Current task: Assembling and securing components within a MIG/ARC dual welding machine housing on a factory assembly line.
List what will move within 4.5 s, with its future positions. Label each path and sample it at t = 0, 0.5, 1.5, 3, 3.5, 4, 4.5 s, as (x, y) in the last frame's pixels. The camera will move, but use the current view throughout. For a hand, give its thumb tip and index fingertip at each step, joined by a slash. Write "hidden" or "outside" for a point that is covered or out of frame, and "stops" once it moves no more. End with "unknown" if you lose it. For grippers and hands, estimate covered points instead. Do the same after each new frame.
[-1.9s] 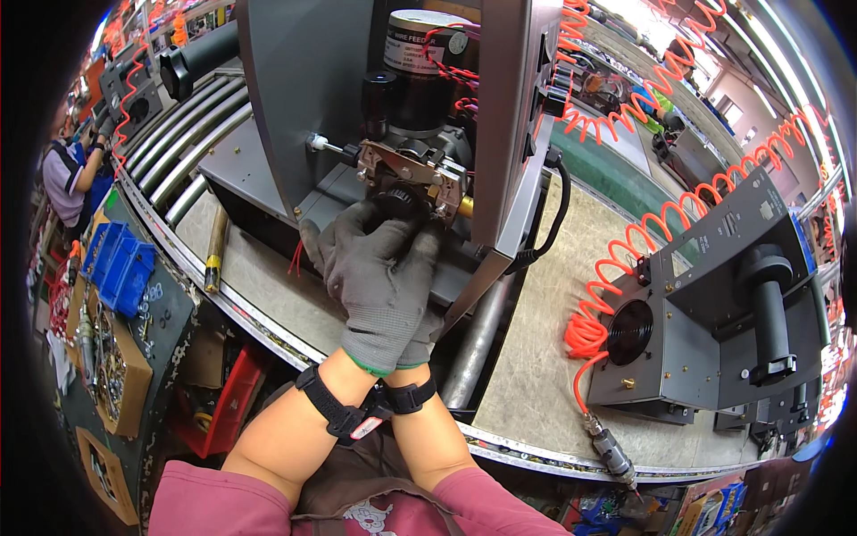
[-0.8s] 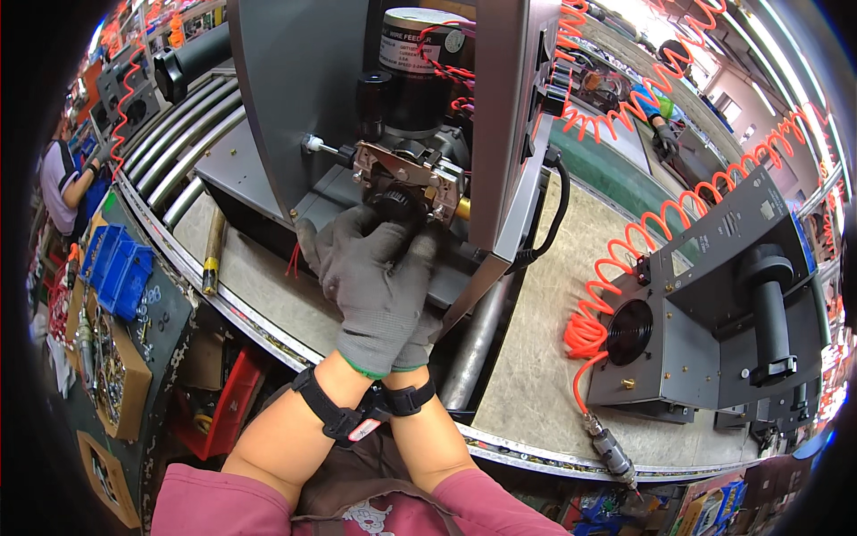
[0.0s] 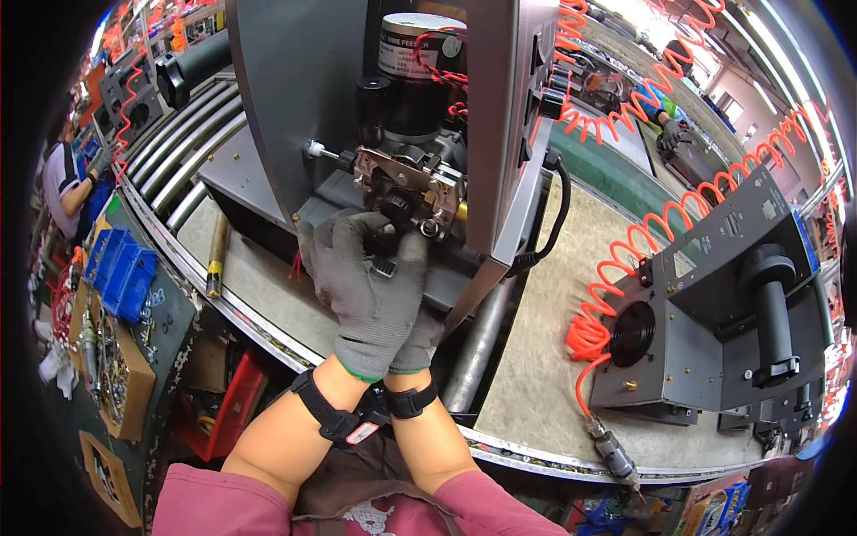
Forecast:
left hand: (409, 239)/(387, 230) (407, 244)/(389, 230) (417, 274)/(400, 263) (453, 249)/(435, 242) (454, 246)/(438, 233) (457, 245)/(444, 231) (459, 243)/(447, 233)
right hand: (422, 272)/(390, 248) (430, 282)/(401, 257) (451, 301)/(418, 275) unknown

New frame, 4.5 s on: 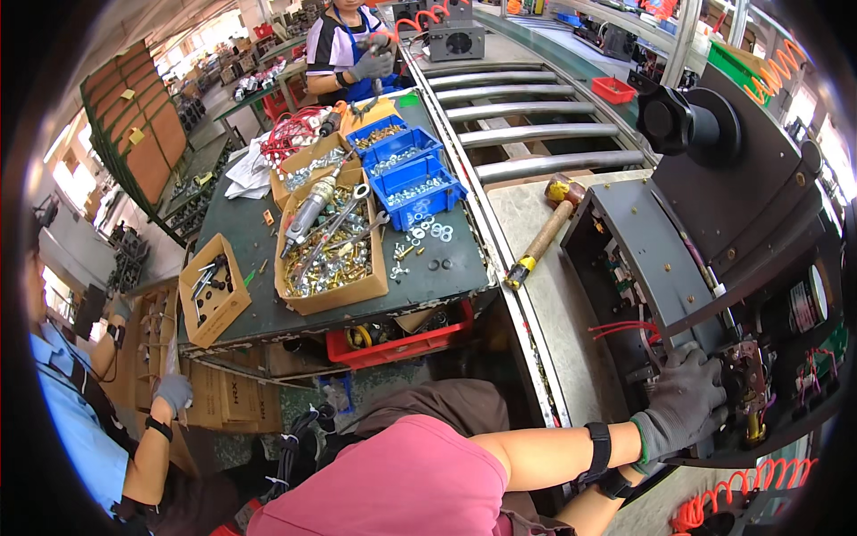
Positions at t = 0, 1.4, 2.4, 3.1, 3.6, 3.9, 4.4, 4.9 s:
combination ratchet wrench with pale tape: hidden hidden hidden hidden hidden (325, 260) (330, 232) (372, 195)
ring wrench with yellow tape: hidden hidden hidden (358, 245) (358, 245) (354, 249) (363, 210) (567, 361)
left hand: (720, 414)/(717, 400) (703, 398)/(701, 384) (715, 416)/(709, 405) (618, 377)/(631, 356) (313, 248)/(314, 240) (323, 242)/(321, 235) (337, 243)/(341, 226) (373, 229)/(380, 226)

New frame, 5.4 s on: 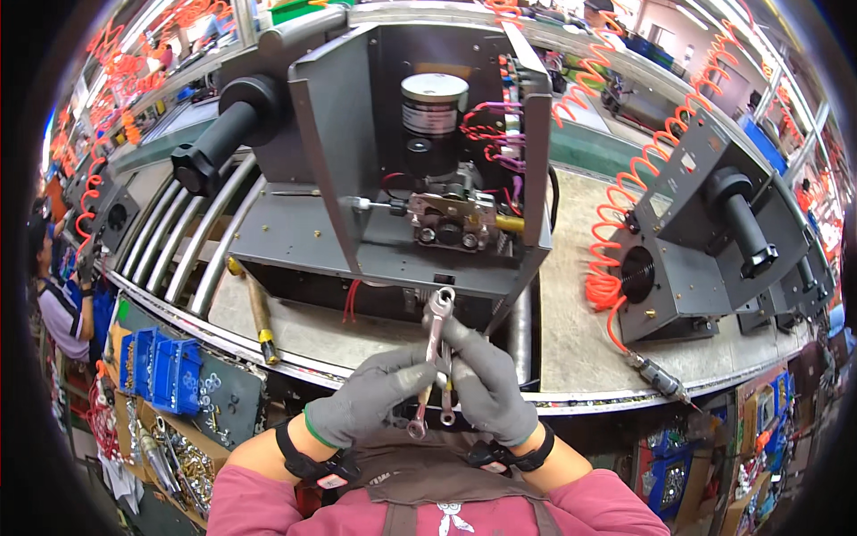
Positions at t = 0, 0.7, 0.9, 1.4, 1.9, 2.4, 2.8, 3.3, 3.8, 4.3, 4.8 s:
combination ratchet wrench with pale tape: (428, 368) (486, 347) (527, 346) (534, 342) (497, 346) (512, 340) (513, 348) (516, 344) (492, 358) (465, 342) (449, 327)
ring wrench with yellow tape: (447, 362) (428, 310) (425, 318) (431, 306) (429, 269) (426, 254) (435, 256) (441, 251) (446, 256) stops
left hand: (427, 366)/(446, 365) (438, 366)/(440, 344) (446, 360)/(438, 342) (427, 329)/(428, 302) (421, 288)/(425, 258) (403, 272)/(413, 253) (417, 272)/(433, 258) (419, 270)/(438, 254) (430, 278)/(444, 260) stops
right hand: (461, 360)/(439, 320) (534, 336)/(501, 335) (573, 335)/(546, 337) (564, 361)/(537, 359) (524, 381)/(499, 353) (565, 362)/(518, 333) (562, 367)/(517, 343) (566, 364)/(520, 335) (498, 390)/(483, 359) (467, 354)/(454, 328) (448, 322)/(435, 308)

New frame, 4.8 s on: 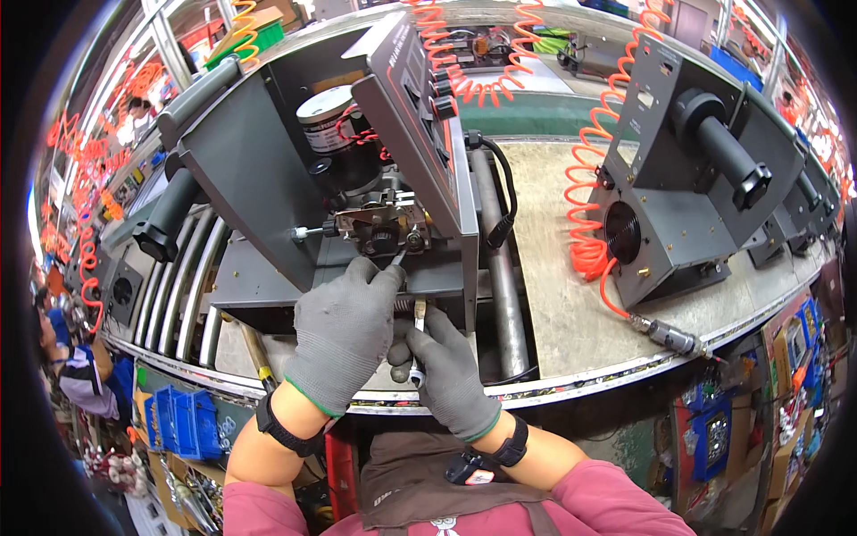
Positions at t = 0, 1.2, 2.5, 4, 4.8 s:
combination ratchet wrench with pale tape: (418, 335) (392, 318) (408, 313) (396, 311) hidden
ring wrench with yellow tape: (394, 265) (378, 275) (372, 276) hidden hidden
left hand: (380, 298)/(390, 276) (369, 285)/(386, 254) (361, 283)/(380, 256) (363, 285)/(388, 262) (372, 295)/(393, 267)
right hand: (415, 330)/(401, 319) (393, 307)/(387, 288) (406, 311)/(393, 319) (392, 308)/(386, 291) (395, 323)/(390, 313)

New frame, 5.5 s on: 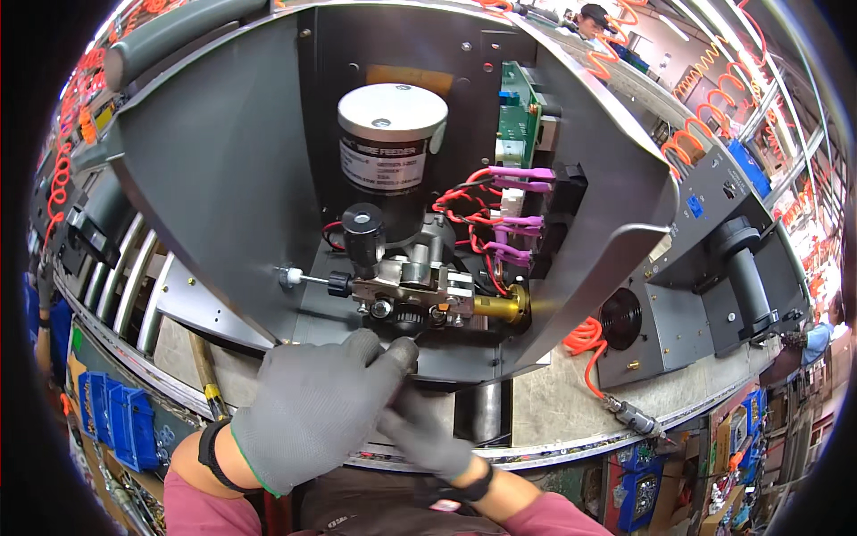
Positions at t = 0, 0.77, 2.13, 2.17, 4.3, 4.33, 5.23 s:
combination ratchet wrench with pale tape: hidden hidden (372, 382) (369, 388) (395, 386) stops
left hand: (362, 384)/(393, 350) (368, 395)/(388, 350) (342, 381)/(379, 347) (345, 379)/(381, 346) (356, 356)/(389, 330) stops
right hand: (385, 419)/(379, 406) (371, 443)/(358, 393) (368, 430)/(363, 422) (356, 424)/(353, 411) (380, 394)/(366, 383) (377, 396)/(363, 382) (383, 402)/(371, 388)

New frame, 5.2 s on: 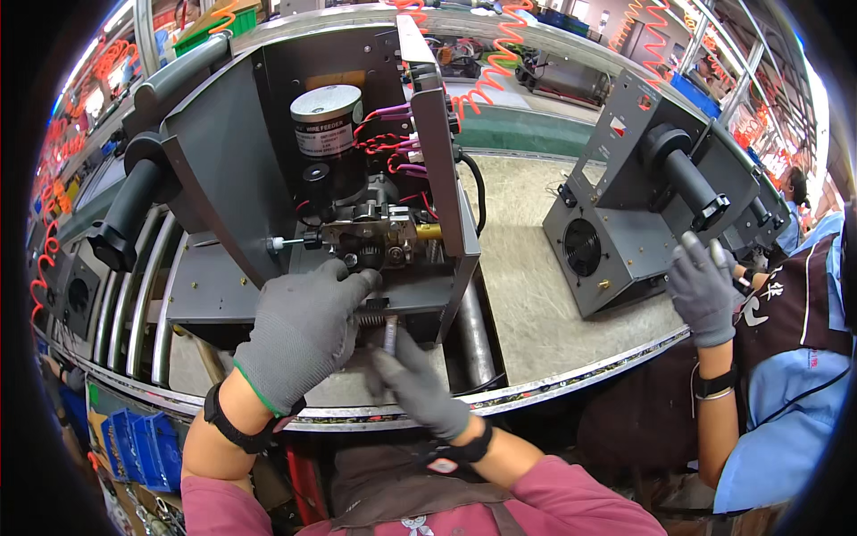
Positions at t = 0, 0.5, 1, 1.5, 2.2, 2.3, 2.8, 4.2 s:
combination ratchet wrench with pale tape: (390, 338) (400, 346) (391, 343) (392, 343) (393, 342) (416, 341) (404, 346) (463, 344)
left hand: (344, 308)/(370, 279) (332, 328)/(356, 295) (351, 322)/(362, 284) (356, 316)/(365, 276) (352, 317)/(363, 284) (354, 318)/(368, 284) (368, 321)/(383, 282) (375, 320)/(404, 288)
right hand: (380, 353)/(368, 344) (396, 356)/(385, 357) (382, 355)/(363, 342) (612, 275)/(594, 266) (376, 363)/(366, 356) (407, 362)/(404, 367) (388, 367)/(381, 372) (463, 362)/(464, 376)

